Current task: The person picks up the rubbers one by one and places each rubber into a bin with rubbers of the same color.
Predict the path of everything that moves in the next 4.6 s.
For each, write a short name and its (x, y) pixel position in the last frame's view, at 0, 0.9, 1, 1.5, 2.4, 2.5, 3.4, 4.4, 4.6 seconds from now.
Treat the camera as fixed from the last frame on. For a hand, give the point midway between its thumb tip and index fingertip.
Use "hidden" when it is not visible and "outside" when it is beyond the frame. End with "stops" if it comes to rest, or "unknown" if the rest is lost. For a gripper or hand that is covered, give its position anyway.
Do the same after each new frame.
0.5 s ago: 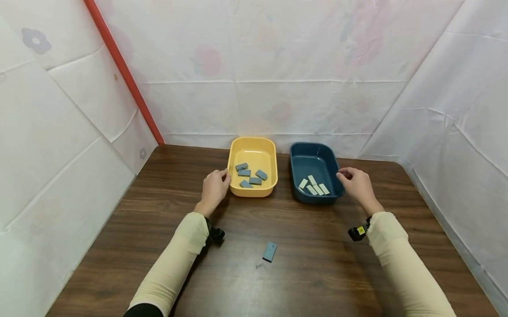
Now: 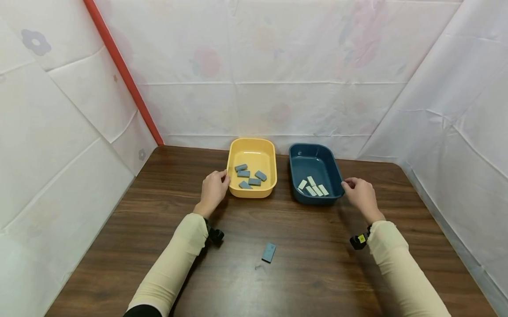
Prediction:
left hand: (221, 174) (221, 173) (221, 173) (222, 174) (243, 183) (245, 186) (265, 218) (268, 254) (268, 257)

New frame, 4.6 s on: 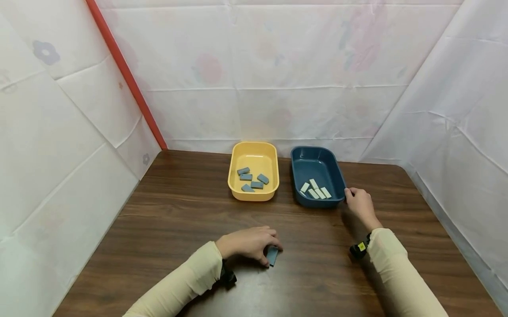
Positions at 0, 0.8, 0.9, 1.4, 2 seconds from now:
blue-gray rubber: (272, 255) (275, 242) (275, 239) (274, 222) (268, 202)
left hand: (270, 259) (272, 243) (272, 240) (271, 223) (264, 204)

